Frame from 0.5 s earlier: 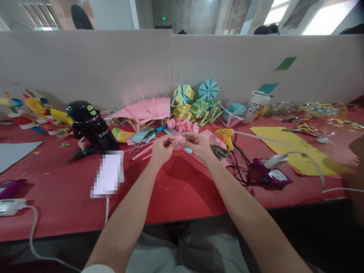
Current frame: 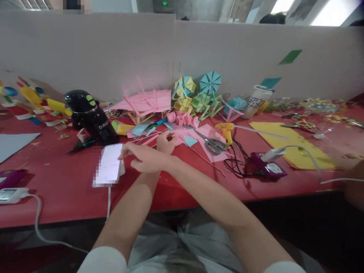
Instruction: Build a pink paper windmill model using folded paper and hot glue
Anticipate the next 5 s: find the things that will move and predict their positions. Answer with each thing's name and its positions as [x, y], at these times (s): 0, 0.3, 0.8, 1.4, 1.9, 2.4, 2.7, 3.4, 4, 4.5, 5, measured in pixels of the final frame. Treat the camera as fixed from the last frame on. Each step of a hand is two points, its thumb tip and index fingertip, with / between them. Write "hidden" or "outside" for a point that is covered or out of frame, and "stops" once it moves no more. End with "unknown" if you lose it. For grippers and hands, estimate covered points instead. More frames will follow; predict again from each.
yellow hot glue gun: [226, 130] [226, 130] [226, 130] [226, 130] [226, 130] [226, 130] [226, 130] [226, 130] [226, 130] [226, 130] [212, 128]
left hand: [176, 136]/[177, 135] [178, 137]/[179, 136] [178, 137]/[179, 136] [169, 134]/[168, 130] [171, 135]/[175, 129] [184, 138]/[185, 133] [184, 141]/[184, 134] [177, 142]/[176, 132] stops
right hand: [137, 163]/[121, 160] [121, 166]/[105, 167] [117, 170]/[104, 169] [189, 132]/[186, 130] [196, 135]/[194, 135] [184, 134]/[183, 134] [184, 135]/[184, 134] [205, 132]/[207, 133] [226, 136]/[238, 132] [222, 136]/[224, 134] [201, 134]/[203, 137]

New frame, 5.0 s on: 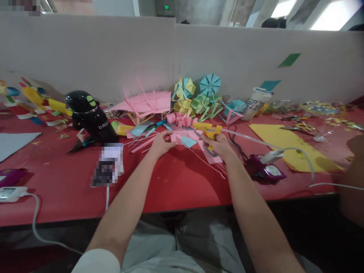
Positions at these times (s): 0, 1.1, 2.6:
yellow hot glue gun: [210, 130] [200, 138] [198, 140]
right hand: [200, 136]/[202, 138] [196, 145]/[195, 145] [195, 146]/[193, 144]

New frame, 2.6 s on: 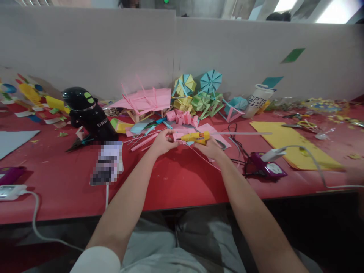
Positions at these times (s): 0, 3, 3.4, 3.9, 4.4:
yellow hot glue gun: [198, 138] [224, 129] stops
small pink folded paper unit: hidden [196, 119] [189, 128] [183, 132] [184, 134]
right hand: [195, 144]/[193, 142] [199, 117]/[196, 118] [192, 126]/[192, 124] [183, 133]/[187, 125] [182, 136]/[186, 131]

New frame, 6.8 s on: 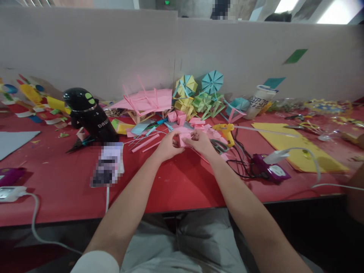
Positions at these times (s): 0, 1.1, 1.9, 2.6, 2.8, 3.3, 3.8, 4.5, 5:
yellow hot glue gun: [226, 130] [226, 130] [226, 130] [226, 130] [226, 130] [226, 130] [226, 129] [211, 130] [202, 135]
left hand: [183, 150]/[182, 135] [176, 146]/[180, 135] [184, 148]/[182, 135] [186, 144]/[185, 139] [186, 145]/[185, 139] [181, 144]/[182, 136] [179, 143]/[179, 134] [179, 143]/[176, 134] [182, 146]/[180, 137]
right hand: [182, 139]/[190, 136] [183, 144]/[184, 137] [183, 138]/[187, 137] [185, 138]/[184, 135] [184, 138]/[185, 133] [189, 137]/[190, 136] [220, 137]/[231, 135] [206, 139]/[206, 138] [199, 143]/[200, 143]

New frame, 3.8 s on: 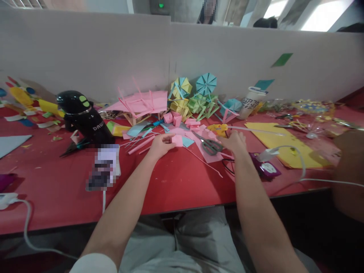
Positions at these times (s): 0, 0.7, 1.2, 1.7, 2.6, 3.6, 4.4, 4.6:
yellow hot glue gun: [220, 130] [205, 131] [197, 136] [196, 136] [195, 138] hidden [228, 131] [228, 131]
small pink folded paper unit: [192, 122] [192, 122] [192, 122] [192, 122] [192, 122] [192, 122] [196, 126] [191, 131]
right hand: [215, 137]/[225, 135] [201, 139]/[201, 138] [195, 143]/[195, 143] [194, 143]/[196, 144] [193, 145]/[192, 142] unknown

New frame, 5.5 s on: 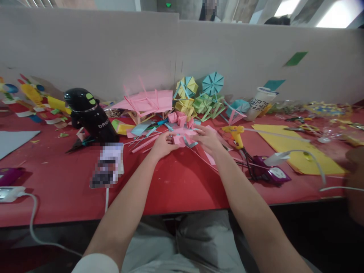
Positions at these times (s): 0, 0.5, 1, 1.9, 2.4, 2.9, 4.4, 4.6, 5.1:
pink folded paper windmill piece: [179, 141] [178, 140] [179, 140] [179, 140] [183, 141] [182, 141] [185, 146] [185, 145] [182, 142]
small pink folded paper unit: [181, 142] [181, 140] [182, 140] [182, 141] [184, 142] [185, 142] [188, 148] [187, 147] [184, 144]
small pink folded paper unit: [190, 135] [188, 137] [190, 137] [192, 137] [189, 139] [187, 140] [189, 146] [188, 145] [186, 142]
left hand: [180, 148]/[177, 136] [181, 146]/[177, 135] [180, 146]/[177, 135] [180, 147]/[178, 135] [179, 148]/[180, 136] [182, 149]/[182, 137] [184, 149]/[180, 139] stops
right hand: [190, 137]/[192, 127] [185, 139]/[191, 132] [187, 138]/[190, 132] [187, 138]/[190, 133] [184, 138]/[187, 135] [181, 139]/[185, 136] [182, 140]/[183, 141] [182, 140]/[184, 139] [183, 139]/[186, 137]

